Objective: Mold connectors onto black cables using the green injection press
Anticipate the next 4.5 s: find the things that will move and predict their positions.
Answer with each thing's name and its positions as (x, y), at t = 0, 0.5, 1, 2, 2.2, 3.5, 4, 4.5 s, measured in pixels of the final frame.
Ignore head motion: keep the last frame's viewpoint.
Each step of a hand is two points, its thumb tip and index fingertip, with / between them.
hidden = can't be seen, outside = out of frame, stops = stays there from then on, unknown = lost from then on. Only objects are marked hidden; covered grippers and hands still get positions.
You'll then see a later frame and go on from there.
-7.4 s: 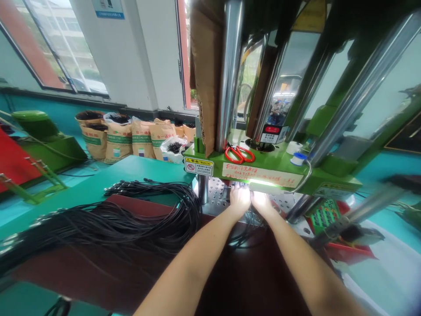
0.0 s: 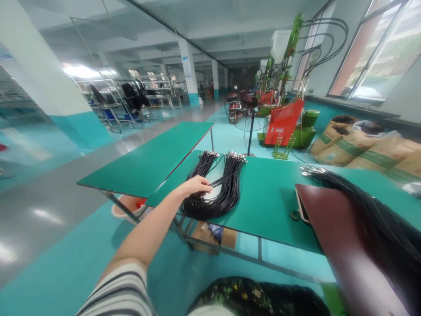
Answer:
small bunch of black cables: (216, 183) (215, 182) (214, 190) (170, 99) (181, 95) (320, 269) (267, 229) outside
left hand: (213, 190)/(208, 193) (213, 189)/(208, 189) (217, 198)/(214, 196) (180, 84)/(183, 93) (193, 74)/(193, 80) unknown

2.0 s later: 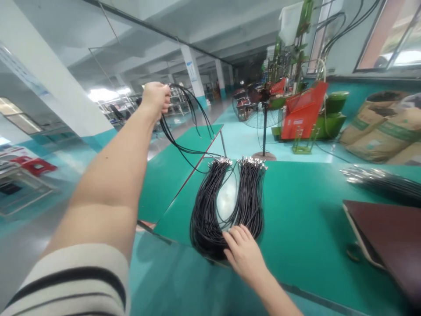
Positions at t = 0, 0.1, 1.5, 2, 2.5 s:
small bunch of black cables: (164, 110) (176, 103) hidden (315, 283) hidden
left hand: (174, 90)/(179, 100) (186, 72)/(188, 80) unknown

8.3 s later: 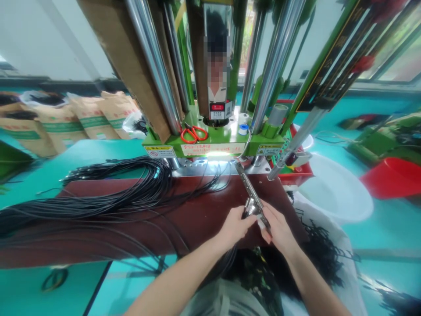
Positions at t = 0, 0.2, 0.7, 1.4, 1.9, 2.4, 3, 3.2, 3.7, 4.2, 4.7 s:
small bunch of black cables: (228, 258) (227, 259) (226, 257) (225, 258) (222, 253) (220, 253) (220, 250) (219, 250) (219, 250) (219, 246) (223, 244)
metal connector holder bar: (253, 196) (251, 195) (254, 196) (249, 196) (253, 196) (247, 200) (248, 199) (245, 200) (247, 202) (242, 203) (242, 203)
left hand: (259, 215)/(254, 218) (257, 215)/(254, 218) (252, 206)/(245, 211) (249, 204)/(247, 212) (248, 204)/(243, 211) (248, 207)/(242, 215) (240, 199)/(235, 205) (239, 198)/(234, 205) (232, 191)/(229, 199) (228, 192)/(226, 199) (223, 192)/(223, 203)
right hand: (264, 206)/(255, 200) (261, 208)/(255, 200) (263, 206)/(257, 199) (258, 209)/(252, 201) (262, 208)/(256, 200) (256, 211)/(250, 202) (257, 210)/(252, 200) (255, 211)/(250, 201) stops

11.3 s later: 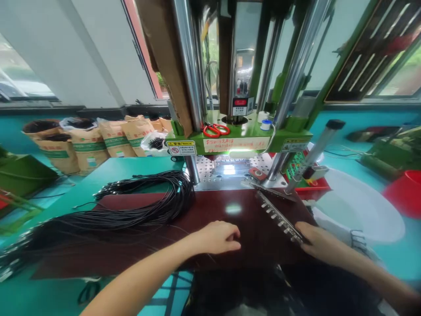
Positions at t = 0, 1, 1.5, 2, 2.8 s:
small bunch of black cables: (227, 246) (234, 197) (232, 193) (232, 196) (232, 197)
left hand: (240, 246)/(242, 242) (243, 178)/(242, 184) (231, 171)/(230, 176) (228, 170)/(226, 170) (226, 166)/(224, 163)

